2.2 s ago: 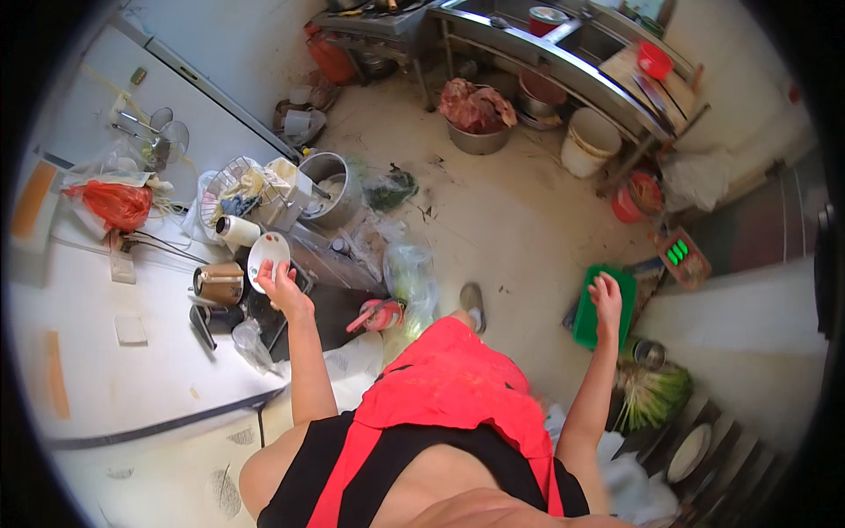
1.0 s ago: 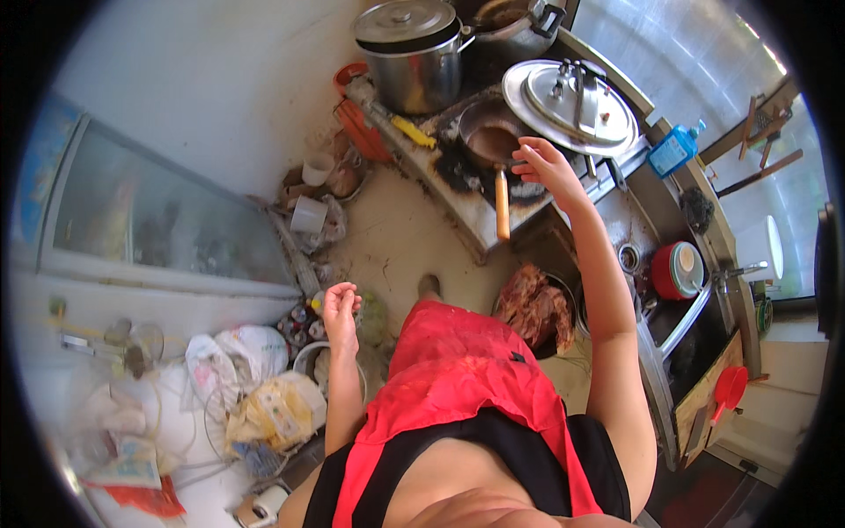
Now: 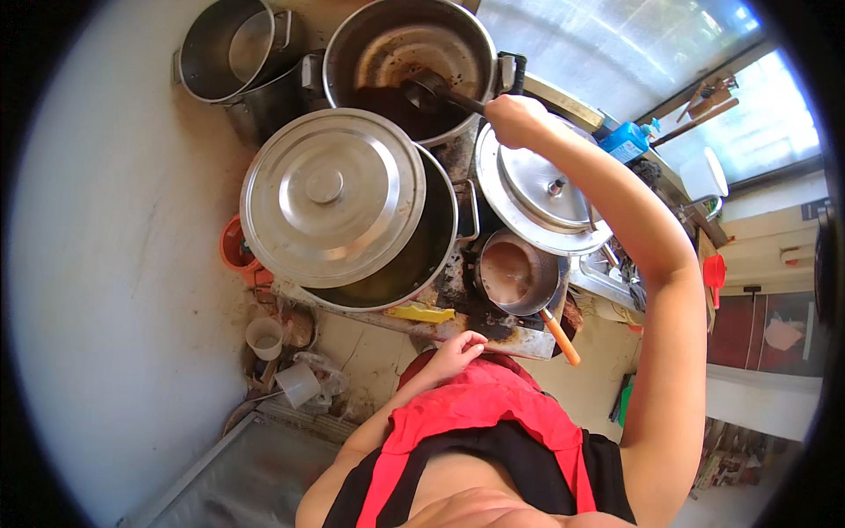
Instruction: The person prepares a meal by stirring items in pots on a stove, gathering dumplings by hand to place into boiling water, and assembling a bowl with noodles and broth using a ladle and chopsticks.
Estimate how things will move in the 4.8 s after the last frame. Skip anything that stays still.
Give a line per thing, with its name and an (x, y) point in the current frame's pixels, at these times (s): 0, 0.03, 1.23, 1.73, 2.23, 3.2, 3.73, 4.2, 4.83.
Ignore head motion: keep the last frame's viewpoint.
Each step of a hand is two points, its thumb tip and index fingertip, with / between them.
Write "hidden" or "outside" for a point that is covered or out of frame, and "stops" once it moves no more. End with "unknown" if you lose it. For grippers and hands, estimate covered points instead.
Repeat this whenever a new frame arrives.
long-handled steel ladle: (436, 92) (443, 95) (433, 105) (541, 134) (586, 297) (561, 278) (587, 240) (427, 98) (440, 119)
left hand: (479, 348)/(483, 343) (481, 348)/(485, 343) (452, 347)/(452, 342) (468, 353)/(466, 347) (500, 371)/(495, 363) (500, 373)/(497, 366) (458, 363)/(456, 358) (418, 361)/(417, 357) (415, 360)/(414, 355)
right hand: (503, 133)/(503, 131) (500, 136)/(500, 132) (488, 157)/(495, 164) (622, 238)/(604, 217) (645, 374)/(634, 351) (622, 382)/(623, 362) (656, 363)/(645, 331) (498, 148)/(488, 139) (487, 146)/(494, 151)

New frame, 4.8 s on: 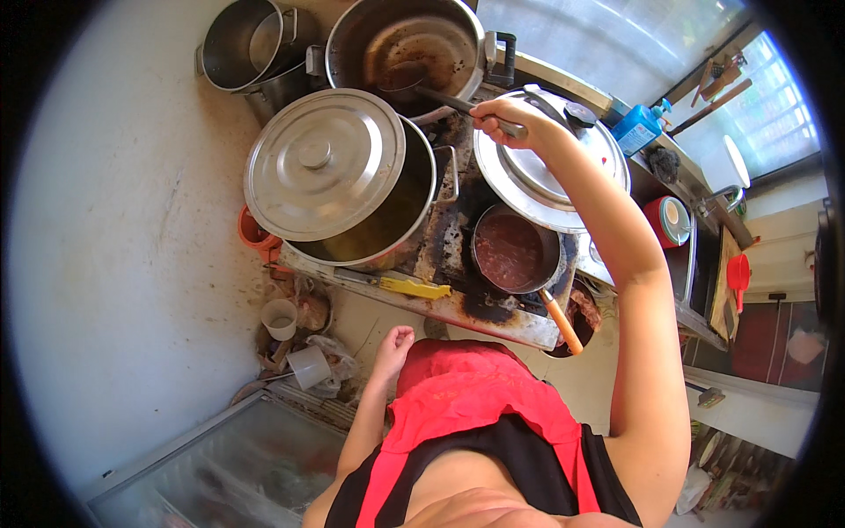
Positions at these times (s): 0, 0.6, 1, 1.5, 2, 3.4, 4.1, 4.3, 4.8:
long-handled steel ladle: (422, 90) (543, 194) (531, 292) (534, 297) (551, 176) hidden hidden hidden hidden
yellow stove lighter: (407, 285) (407, 285) (407, 285) (407, 285) (407, 285) (432, 302) (562, 337) (564, 325) (556, 315)
left hand: (411, 336)/(412, 332) (458, 350)/(456, 344) (469, 367)/(466, 360) (475, 390)/(469, 383) (448, 368)/(444, 359) (437, 305)/(437, 308) (433, 297)/(444, 301) (431, 297)/(450, 300) (425, 338)/(438, 347)
right hand: (471, 113)/(478, 117) (646, 320)/(626, 289) (609, 381)/(587, 369) (603, 381)/(586, 363) (633, 310)/(620, 280) (464, 328)/(470, 312) (562, 358)/(574, 355) (569, 347)/(581, 348) (563, 339)/(577, 340)

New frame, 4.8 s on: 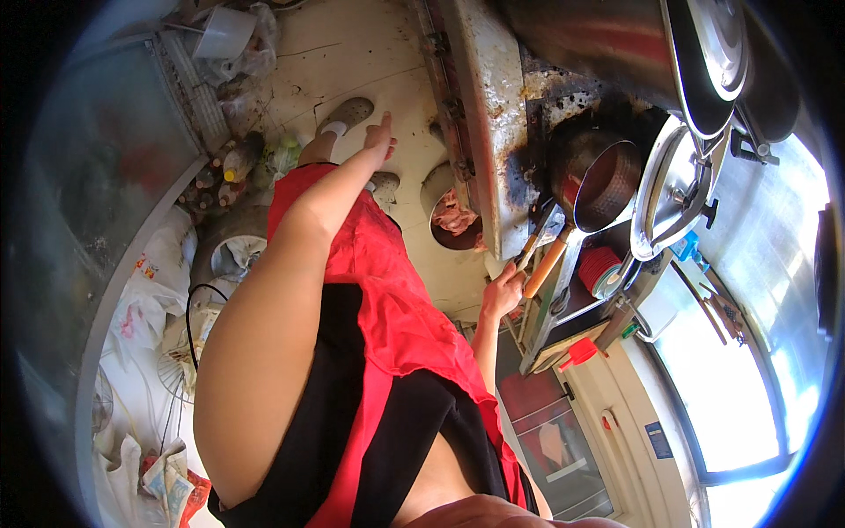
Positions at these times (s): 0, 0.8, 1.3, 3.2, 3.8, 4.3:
yellow stove lighter: (531, 244) (498, 269) (505, 65) hidden hidden hidden
left hand: (389, 111)/(384, 130) (344, 109)/(342, 122) (334, 107)/(331, 120) (460, 281)/(461, 278) (400, 391)/(400, 388) (308, 424)/(306, 422)
right hand: (512, 264)/(512, 274) (473, 286)/(487, 286) (504, 117)/(526, 100) (355, 360)/(352, 358) (324, 380)/(318, 374) (293, 458)/(289, 458)

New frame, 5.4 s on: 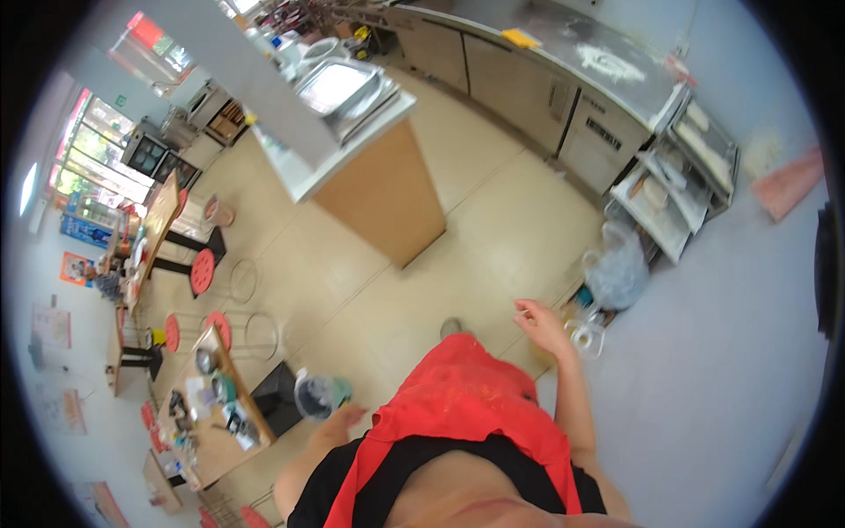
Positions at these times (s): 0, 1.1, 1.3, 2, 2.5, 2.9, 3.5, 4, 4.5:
printed order receipt: hidden hidden hidden (251, 11) (239, 29) (233, 45) (256, 8) (243, 17) (238, 26)
left hand: (374, 405)/(373, 408) (406, 121)/(405, 129) (387, 106)/(388, 112) (293, 16)/(293, 18) (232, 40)/(237, 38) (228, 48)/(227, 50) (259, 19)/(260, 21) (251, 23)/(251, 25) (248, 31)/(246, 34)
right hand: (520, 322)/(521, 308) (462, 44)/(463, 47) (416, 28)/(416, 30) (358, 12)/(358, 14) (320, 14)/(320, 17) (304, 20)/(305, 22) (265, 15)/(261, 20) (250, 23)/(247, 26) (237, 35)/(237, 37)

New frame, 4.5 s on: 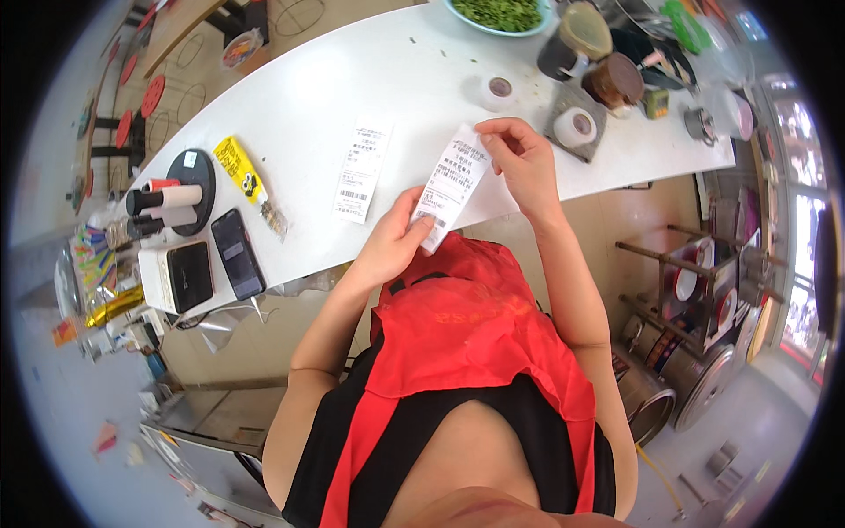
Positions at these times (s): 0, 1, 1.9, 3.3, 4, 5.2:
printed order receipt: (450, 185) (583, 175) hidden hidden hidden hidden
handful of raw dumplings: hidden hidden hidden (769, 207) (767, 206) (767, 185)
left hand: (427, 221)/(433, 197) (623, 214)/(638, 203) (782, 205)/(787, 203) (766, 187)/(766, 188) (764, 187)/(763, 188) (766, 179)/(767, 189)
right hand: (486, 138)/(479, 133) (640, 232)/(635, 221) (749, 209)/(748, 203) (761, 190)/(762, 197) (764, 207)/(768, 213) (764, 195)/(767, 198)

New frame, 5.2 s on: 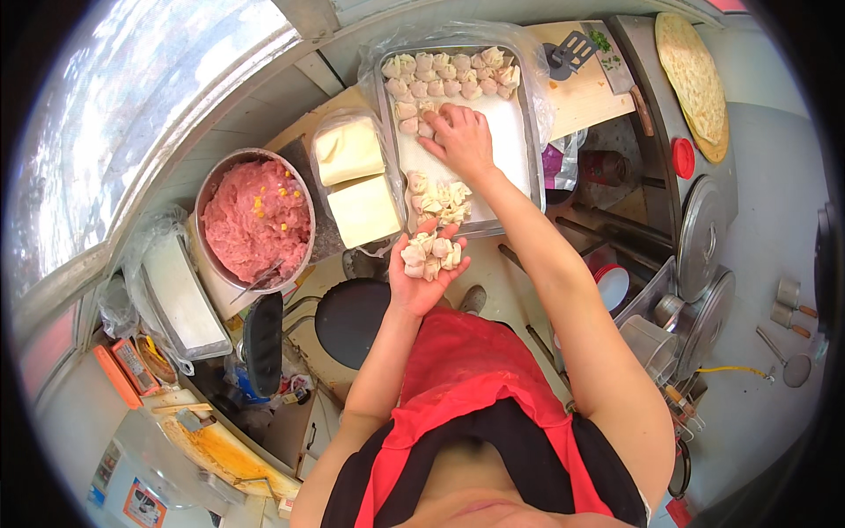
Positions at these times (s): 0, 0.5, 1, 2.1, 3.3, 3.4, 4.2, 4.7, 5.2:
handful of raw dumplings: (430, 253) (437, 259) (530, 349) hidden hidden hidden (698, 410) stops
wooden-handled strainer basket: (650, 370) (650, 370) (650, 370) (631, 418) (640, 450) (652, 437) (697, 406) stops
long dark chopsticks: hidden hidden hidden hidden (660, 408) (660, 409) (668, 393) (670, 400) (670, 401)
left hand: (403, 236)/(433, 219) (409, 240)/(443, 225) (523, 325)/(544, 327) (625, 399)/(623, 386) (663, 505)/(667, 500) (670, 495)/(675, 489) (702, 433)/(707, 429) (698, 431)/(704, 428) (695, 431)/(701, 428)
right hand: (424, 139)/(426, 115) (476, 134)/(476, 126) (527, 364)/(545, 347) (596, 451)/(602, 446) (645, 413)/(654, 408) (646, 414)/(653, 410) (666, 395)/(666, 394) (672, 398)/(673, 395) (672, 399)/(673, 397)

